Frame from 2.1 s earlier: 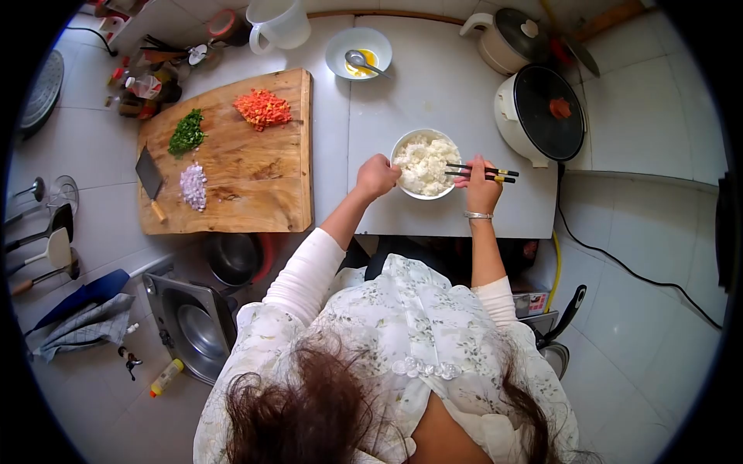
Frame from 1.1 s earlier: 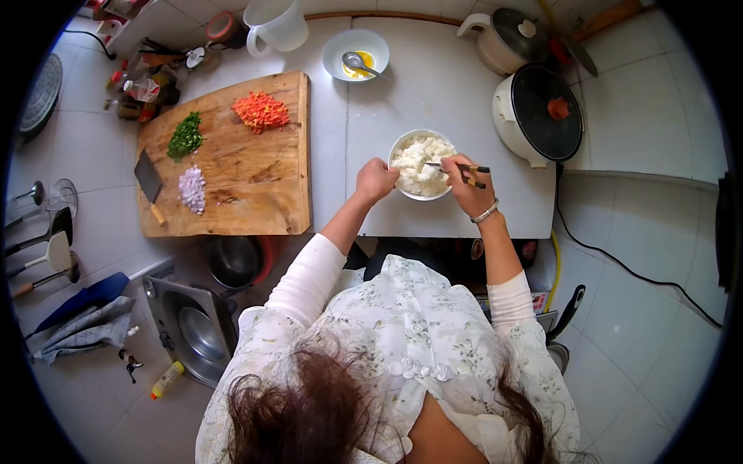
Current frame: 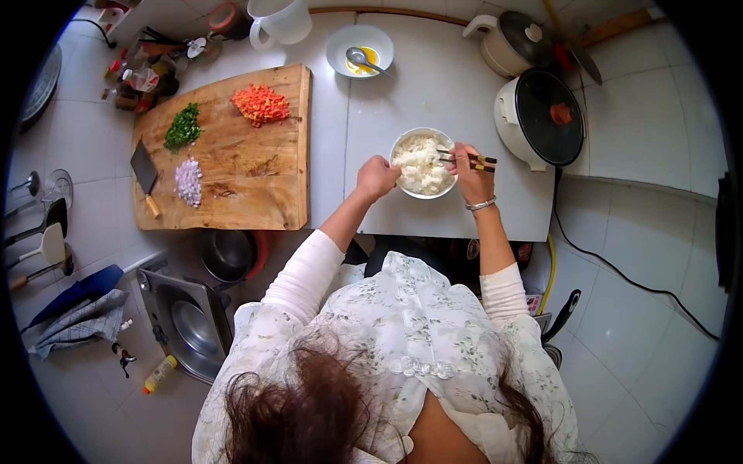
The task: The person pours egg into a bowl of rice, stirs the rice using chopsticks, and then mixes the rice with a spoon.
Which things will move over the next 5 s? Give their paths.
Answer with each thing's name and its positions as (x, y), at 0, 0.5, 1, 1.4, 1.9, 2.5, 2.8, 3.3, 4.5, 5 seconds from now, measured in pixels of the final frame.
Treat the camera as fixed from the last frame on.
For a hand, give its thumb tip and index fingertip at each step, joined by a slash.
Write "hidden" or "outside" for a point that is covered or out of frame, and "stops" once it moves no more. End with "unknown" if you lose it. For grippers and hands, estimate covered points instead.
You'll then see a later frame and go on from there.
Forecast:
pair of black chopsticks with gold bands: (467, 160) (465, 168) (468, 166) (453, 167) (449, 170) (478, 174) (467, 176) (456, 157) (492, 169) (485, 171)
right hand: (456, 145)/(450, 151) (457, 151)/(451, 162) (463, 148)/(453, 159) (439, 154)/(434, 162) (443, 161)/(441, 163) (474, 159)/(464, 163) (458, 160)/(451, 165) (444, 148)/(443, 152) (488, 151)/(481, 163) (482, 153)/(470, 159)

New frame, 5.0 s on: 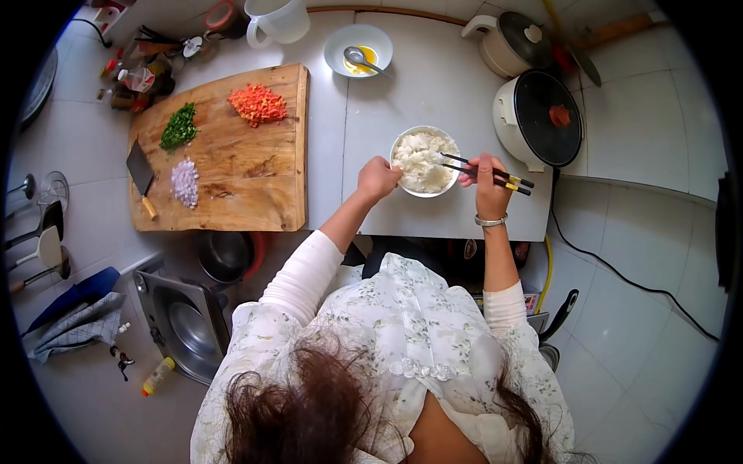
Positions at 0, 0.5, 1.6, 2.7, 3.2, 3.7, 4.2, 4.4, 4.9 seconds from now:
pair of black chopsticks with gold bands: (485, 173) (479, 173) (467, 116) (462, 175) (476, 178) (469, 173) (478, 162) (461, 169) (468, 162)
right hand: (482, 155)/(469, 161) (477, 160)/(471, 162) (461, 100)/(459, 115) (454, 164)/(450, 165) (475, 165)/(466, 169) (461, 161)/(456, 163) (475, 146)/(467, 152) (454, 153)/(452, 159) (460, 145)/(456, 154)

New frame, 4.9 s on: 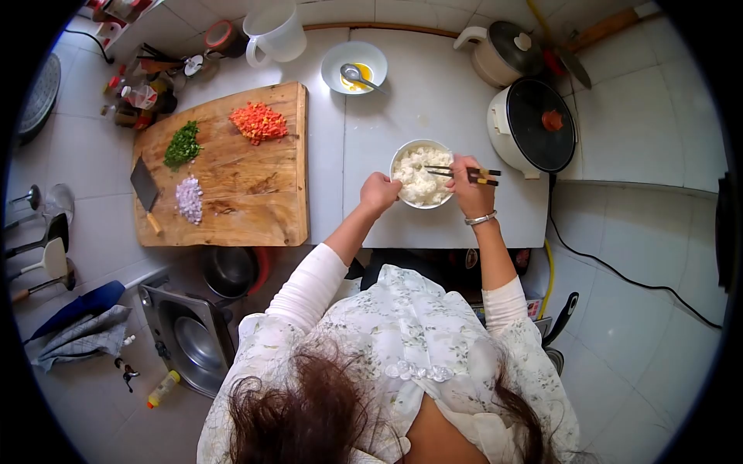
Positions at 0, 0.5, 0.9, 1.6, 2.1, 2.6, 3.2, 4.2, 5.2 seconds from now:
white bowl of rice: (424, 174) (423, 173) (423, 173) (425, 174) (425, 173) (422, 169) (423, 169) (411, 166) (410, 167)
pair of black chopsticks with gold bands: (462, 173) (451, 169) (453, 169) (466, 167) (454, 174) (468, 176) (493, 172) (502, 203) (480, 200)
left hand: (397, 183)/(392, 188) (397, 184)/(392, 190) (397, 183)/(393, 190) (398, 183)/(393, 190) (397, 185)/(395, 194) (404, 192)/(403, 202) (407, 196)/(402, 205) (385, 185)/(383, 191) (387, 182)/(385, 184)
right hand: (453, 157)/(450, 165) (449, 153)/(443, 165) (449, 154)/(445, 163) (459, 153)/(456, 164) (443, 165)/(442, 166) (456, 160)/(451, 166) (498, 159)/(487, 164) (522, 204)/(510, 203) (497, 201)/(487, 201)

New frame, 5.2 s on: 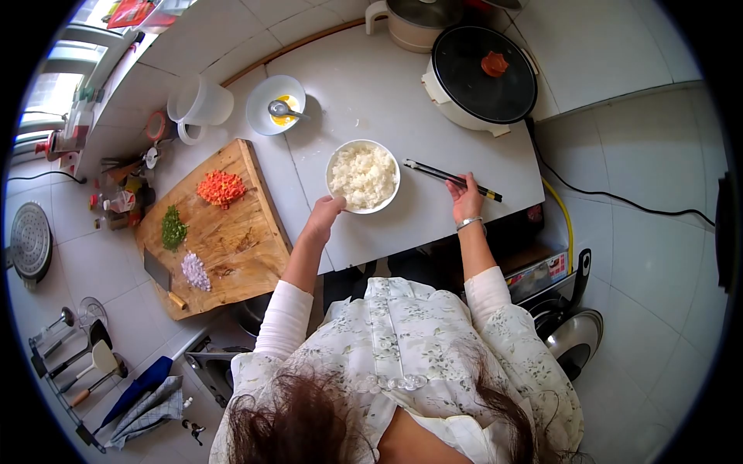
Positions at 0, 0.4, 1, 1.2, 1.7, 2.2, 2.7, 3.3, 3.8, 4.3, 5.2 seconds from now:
pair of black chopsticks with gold bands: (453, 179) (445, 171) (406, 179) (391, 182) (364, 171) (377, 161) (378, 161) (369, 168) (348, 178) (360, 178) (376, 169)
right hand: (472, 172)/(461, 177) (467, 162)/(453, 166) (393, 172)/(389, 171) (378, 173)/(375, 175) (349, 165)/(351, 168) (362, 149)/(364, 160) (361, 154)/(364, 162) (350, 161)/(353, 165) (328, 174)/(333, 178) (346, 174)/(347, 174) (359, 165)/(363, 169)

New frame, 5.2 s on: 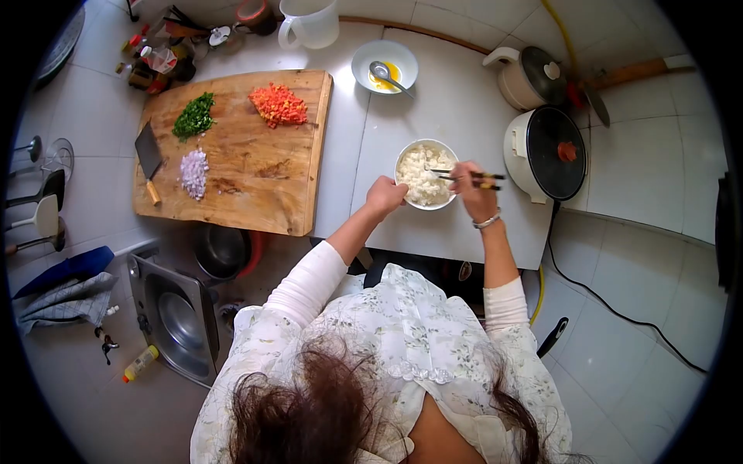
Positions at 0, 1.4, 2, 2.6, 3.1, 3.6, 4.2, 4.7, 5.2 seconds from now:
pair of black chopsticks with gold bands: (467, 177) (493, 191) (460, 180) (467, 179) (473, 182) (458, 174) (475, 183) (483, 175) (478, 168)
left hand: (404, 189)/(402, 196) (406, 191)/(404, 199) (406, 194)/(404, 202) (397, 166)/(389, 173) (396, 170)/(389, 178) (395, 170)/(387, 177) (396, 171)/(394, 185) stops
right hand: (457, 166)/(454, 170) (487, 173)/(479, 181) (453, 164)/(446, 172) (462, 164)/(455, 174) (469, 165)/(462, 174) (455, 160)/(448, 168) (470, 170)/(465, 173) (484, 160)/(473, 169) (472, 153)/(465, 163)

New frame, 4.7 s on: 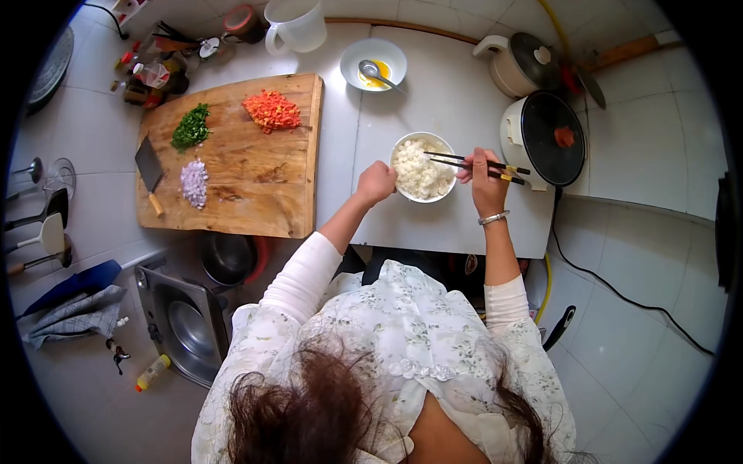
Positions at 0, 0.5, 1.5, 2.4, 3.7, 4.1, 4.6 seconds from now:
pair of black chopsticks with gold bands: (477, 165) (473, 158) (466, 159) (477, 150) (480, 157) (460, 160) (474, 160)
right hand: (477, 150)/(467, 159) (465, 144)/(460, 154) (462, 142)/(456, 155) (479, 134)/(472, 145) (478, 140)/(475, 151) (450, 147)/(446, 155) (462, 143)/(456, 154)

